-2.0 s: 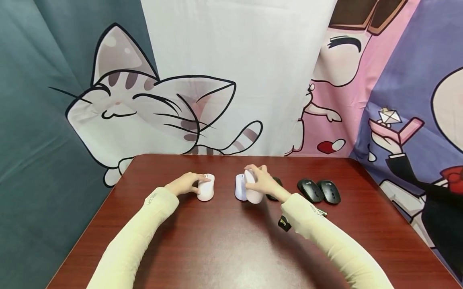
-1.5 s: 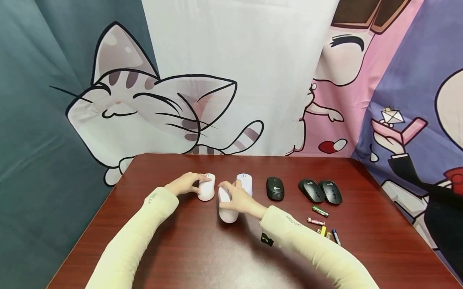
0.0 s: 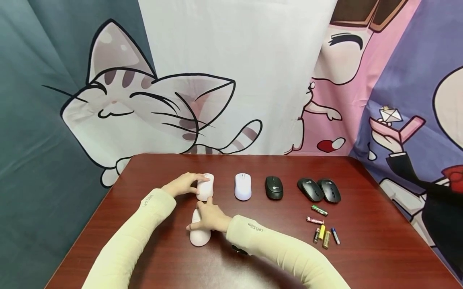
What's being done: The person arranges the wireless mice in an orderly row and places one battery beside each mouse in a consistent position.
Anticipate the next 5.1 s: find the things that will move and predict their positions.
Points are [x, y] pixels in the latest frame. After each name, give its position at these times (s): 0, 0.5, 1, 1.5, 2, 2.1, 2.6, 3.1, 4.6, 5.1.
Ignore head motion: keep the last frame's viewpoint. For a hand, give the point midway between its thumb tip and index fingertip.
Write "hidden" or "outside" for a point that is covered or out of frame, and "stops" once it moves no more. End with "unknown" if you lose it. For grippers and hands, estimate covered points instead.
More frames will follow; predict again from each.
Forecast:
right hand: [192, 222] [191, 220] [190, 219] [190, 221] [189, 220] [189, 218] [206, 208] [252, 186] [329, 193] [332, 196]

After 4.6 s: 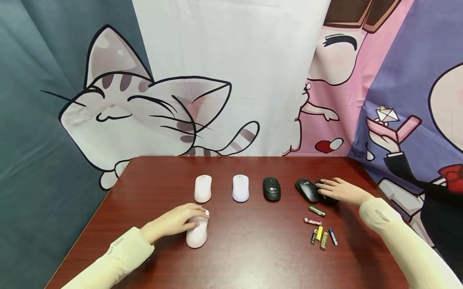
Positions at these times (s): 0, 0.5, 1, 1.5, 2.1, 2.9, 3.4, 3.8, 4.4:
black wireless mouse: [328, 193] [329, 194] [329, 193] [332, 179] [331, 162] [293, 164] [264, 179] [252, 191] [241, 211]
right hand: [326, 194] [329, 197] [330, 193] [333, 180] [330, 159] [291, 155] [260, 169] [246, 183] [236, 204]

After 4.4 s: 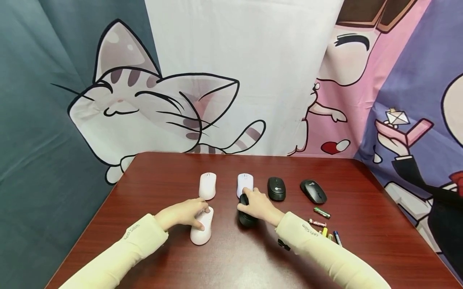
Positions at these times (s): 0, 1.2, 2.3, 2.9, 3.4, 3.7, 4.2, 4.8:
black wireless mouse: [247, 210] [244, 223] stops
right hand: [242, 202] [236, 217] [250, 207] [302, 194] [312, 197] [312, 197] [313, 195] [318, 191]

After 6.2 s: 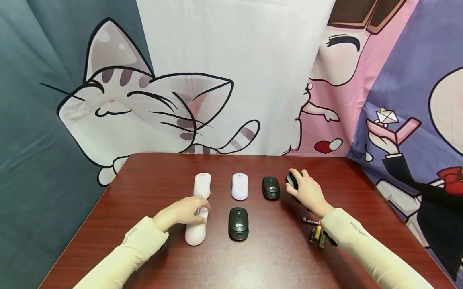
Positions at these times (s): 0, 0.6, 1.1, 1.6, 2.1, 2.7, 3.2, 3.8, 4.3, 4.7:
black wireless mouse: [293, 185] [290, 193] [282, 206] [278, 217] [278, 219] [279, 221] stops
left hand: [206, 217] [236, 219] [247, 221] [246, 224] [246, 223] [246, 223] [246, 223] [246, 227] [236, 205] [219, 195]
right hand: [289, 178] [282, 183] [275, 194] [270, 208] [269, 210] [268, 214] [268, 213] [275, 202] [294, 192] [312, 195]

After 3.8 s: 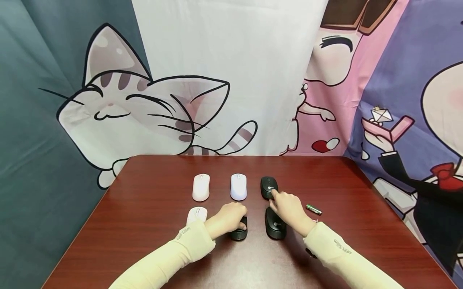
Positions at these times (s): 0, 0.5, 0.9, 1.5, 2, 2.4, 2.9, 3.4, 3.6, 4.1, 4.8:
left hand: [244, 226] [235, 205] [217, 195] [203, 202] [207, 205] [244, 205] [295, 211] [311, 217] [314, 222] [319, 224] [313, 223]
right hand: [273, 201] [291, 191] [309, 194] [315, 206] [316, 206] [328, 203] [336, 197] [334, 191] [333, 189] [335, 188] [327, 185]

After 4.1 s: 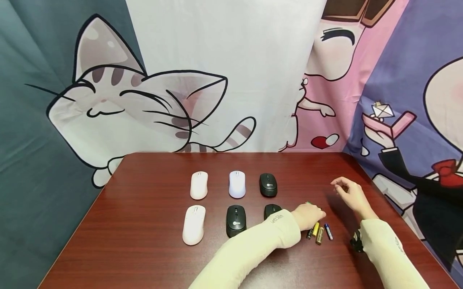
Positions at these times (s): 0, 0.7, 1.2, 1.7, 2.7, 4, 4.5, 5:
pink battery: [313, 217] [312, 216] [290, 212] [257, 217] [203, 205] [183, 207] [181, 187] [187, 181]
left hand: [318, 222] [312, 221] [290, 215] [259, 219] [203, 207] [183, 208] [180, 188] [185, 182]
right hand: [335, 186] [326, 182] [312, 179] [294, 181] [252, 175] [195, 184] stops

